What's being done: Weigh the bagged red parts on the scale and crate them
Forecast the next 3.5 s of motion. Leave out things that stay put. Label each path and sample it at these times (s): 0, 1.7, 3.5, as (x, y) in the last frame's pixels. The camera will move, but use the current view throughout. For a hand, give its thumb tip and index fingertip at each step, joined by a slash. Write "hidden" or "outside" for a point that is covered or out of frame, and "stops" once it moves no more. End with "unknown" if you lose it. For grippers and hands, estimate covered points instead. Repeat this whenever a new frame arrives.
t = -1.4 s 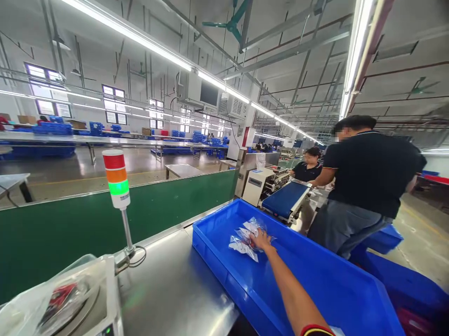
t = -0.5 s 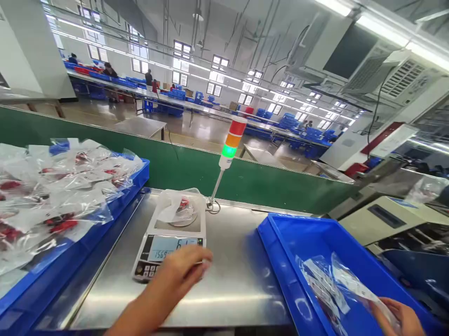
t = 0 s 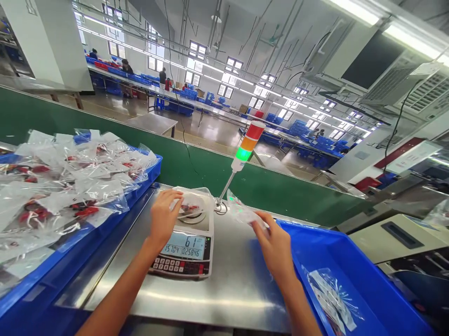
clear bag of red parts: (244, 213) (196, 207) hidden
clear bag of red parts: (251, 217) (337, 264) (183, 200)
left hand: (180, 198)/(183, 202) (194, 203)/(197, 203) unknown
right hand: (253, 218)/(251, 214) (332, 264)/(327, 254) (319, 292)/(333, 285)

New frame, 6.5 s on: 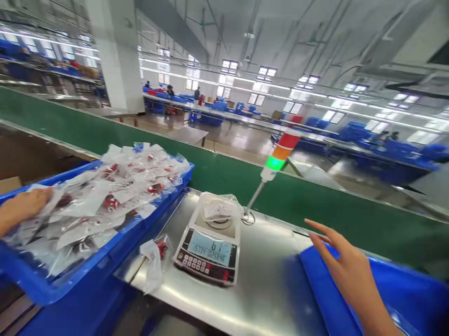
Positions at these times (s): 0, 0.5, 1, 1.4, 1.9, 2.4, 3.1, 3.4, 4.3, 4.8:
clear bag of red parts: (220, 210) (220, 210) (224, 208) (208, 184) (91, 154) hidden hidden hidden hidden hidden
clear bag of red parts: hidden outside outside (254, 206) (218, 210) (218, 210) (225, 208) (222, 195) hidden hidden
clear bag of red parts: hidden hidden hidden outside outside outside outside outside (218, 213) (218, 213)
clear bag of red parts: hidden hidden hidden hidden hidden hidden outside outside (248, 207) (294, 234)
right hand: (312, 236)/(306, 224) outside/(404, 335) outside (272, 224)/(261, 214) (267, 234)/(261, 224) unknown

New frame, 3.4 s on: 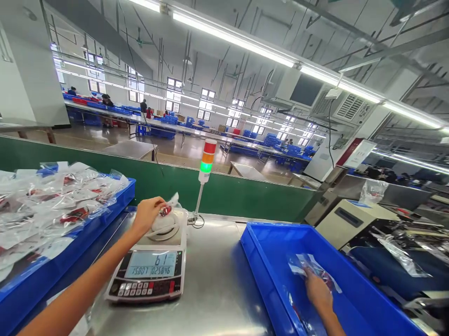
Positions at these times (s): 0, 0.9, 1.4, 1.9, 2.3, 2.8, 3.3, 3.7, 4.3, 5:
clear bag of red parts: (311, 269) (147, 223) (147, 223) (162, 217) (163, 208) outside hidden hidden hidden hidden
clear bag of red parts: (320, 274) (183, 210) (220, 222) (240, 239) (204, 218) (163, 224) stops
clear bag of red parts: hidden hidden hidden hidden hidden hidden hidden (308, 273) (308, 269) (319, 302)
left hand: (165, 204)/(165, 208) outside (137, 211)/(142, 207) (168, 218)/(172, 217) (158, 208)/(161, 211) outside unknown
right hand: (310, 277)/(302, 269) (188, 211)/(172, 207) (222, 224)/(220, 221) (237, 238)/(236, 235) (211, 223)/(205, 216) (183, 226)/(178, 217) (259, 246)/(255, 237) (312, 282)/(324, 275) (311, 283)/(314, 274) (323, 298)/(319, 288)

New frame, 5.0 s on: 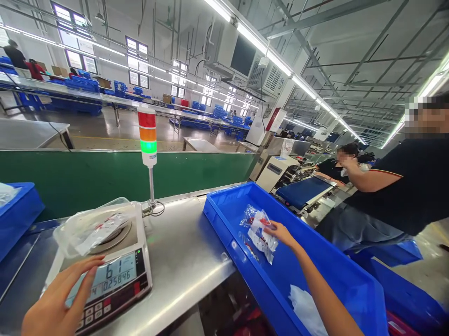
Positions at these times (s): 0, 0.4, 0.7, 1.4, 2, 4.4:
clear bag of red parts: (100, 231) (100, 231) (108, 230) hidden outside hidden
clear bag of red parts: (261, 233) (259, 233) (261, 216) (77, 243) (77, 243) hidden
clear bag of red parts: (267, 235) (264, 240) (269, 217) (98, 206) (188, 211) (100, 232)
left hand: (94, 274)/(103, 262) (95, 253)/(107, 247) (103, 240)/(112, 235) unknown
right hand: (263, 229)/(260, 224) (265, 241)/(262, 236) (263, 216)/(266, 213) (110, 211)/(100, 207) (185, 211)/(185, 205) (238, 218)/(241, 217)

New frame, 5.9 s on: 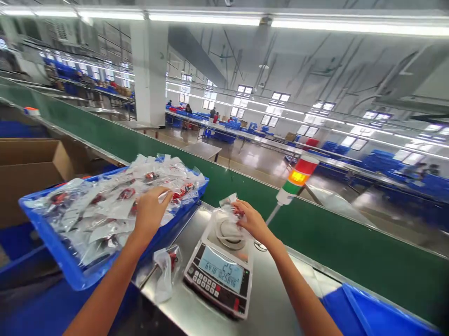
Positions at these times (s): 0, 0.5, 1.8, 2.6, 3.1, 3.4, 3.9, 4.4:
clear bag of red parts: (229, 217) (226, 229) (202, 197) hidden hidden hidden hidden hidden
clear bag of red parts: (234, 209) (270, 220) (240, 226) (234, 223) stops
clear bag of red parts: hidden hidden hidden hidden outside outside outside (342, 263)
clear bag of red parts: hidden hidden hidden hidden outside outside outside (346, 279)
left hand: (170, 193)/(171, 194) (107, 189)/(103, 190) (189, 182)/(190, 188) unknown
right hand: (240, 223)/(230, 207) (264, 229)/(264, 212) (244, 230)/(240, 217) (350, 275)/(345, 266) outside outside outside (339, 283)/(342, 274)

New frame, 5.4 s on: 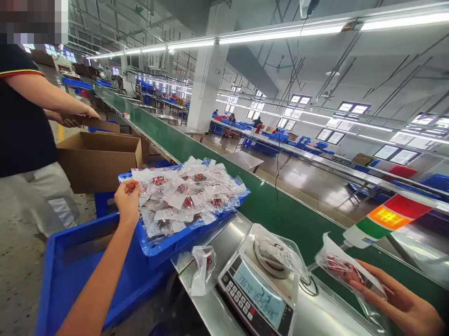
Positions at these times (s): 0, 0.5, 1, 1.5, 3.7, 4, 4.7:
clear bag of red parts: (276, 252) (276, 252) (276, 252) (285, 250) hidden hidden hidden
clear bag of red parts: hidden hidden (362, 293) (393, 329) (279, 245) (279, 245) (281, 218)
left hand: (139, 184)/(135, 184) (151, 183)/(152, 181) (169, 190)/(166, 192) (272, 246)/(278, 251) unknown

